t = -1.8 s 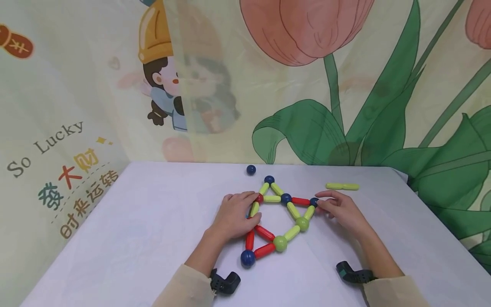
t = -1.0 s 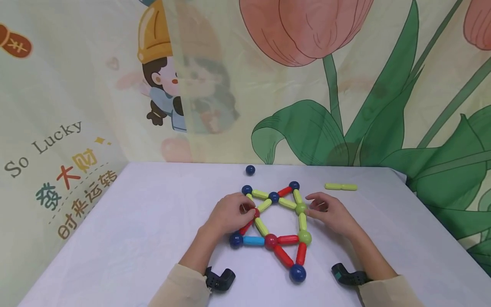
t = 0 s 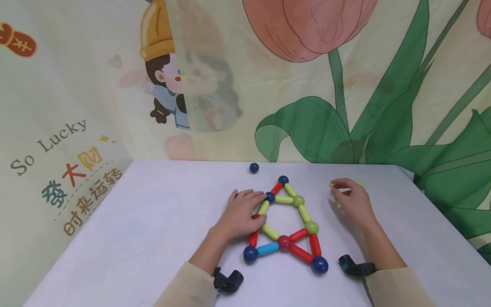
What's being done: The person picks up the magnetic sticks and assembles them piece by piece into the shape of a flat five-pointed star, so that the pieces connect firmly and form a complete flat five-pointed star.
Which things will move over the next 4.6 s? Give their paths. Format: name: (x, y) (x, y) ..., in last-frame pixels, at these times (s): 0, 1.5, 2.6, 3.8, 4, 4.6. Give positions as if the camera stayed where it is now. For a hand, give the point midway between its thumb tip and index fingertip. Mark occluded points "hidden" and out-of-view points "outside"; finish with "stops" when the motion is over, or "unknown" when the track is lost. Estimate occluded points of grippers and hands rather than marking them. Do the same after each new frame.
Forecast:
lime green magnetic stick: (335, 184) (328, 184) (305, 202) stops
lime green magnetic stick: (359, 185) (359, 185) (359, 185) (344, 194) stops
right hand: (330, 187) (328, 186) (305, 204) (344, 193) stops

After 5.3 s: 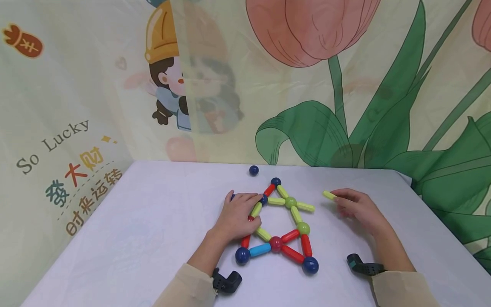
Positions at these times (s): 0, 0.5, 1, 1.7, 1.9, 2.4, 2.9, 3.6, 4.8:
lime green magnetic stick: (331, 197) (321, 215) (317, 223) (314, 220) stops
dark blue magnetic ball: (254, 171) (254, 171) (254, 171) (254, 171) (254, 171) (254, 171) (254, 171) (255, 168) (264, 164)
right hand: (331, 196) (321, 216) (317, 220) (315, 211) (316, 202) (286, 175) (265, 167) (253, 167) (265, 163)

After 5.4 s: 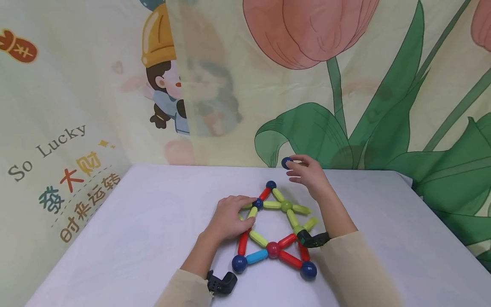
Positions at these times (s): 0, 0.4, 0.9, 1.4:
dark blue magnetic ball: (287, 163) (305, 173) (329, 195) hidden
right hand: (288, 161) (305, 170) (326, 193) unknown

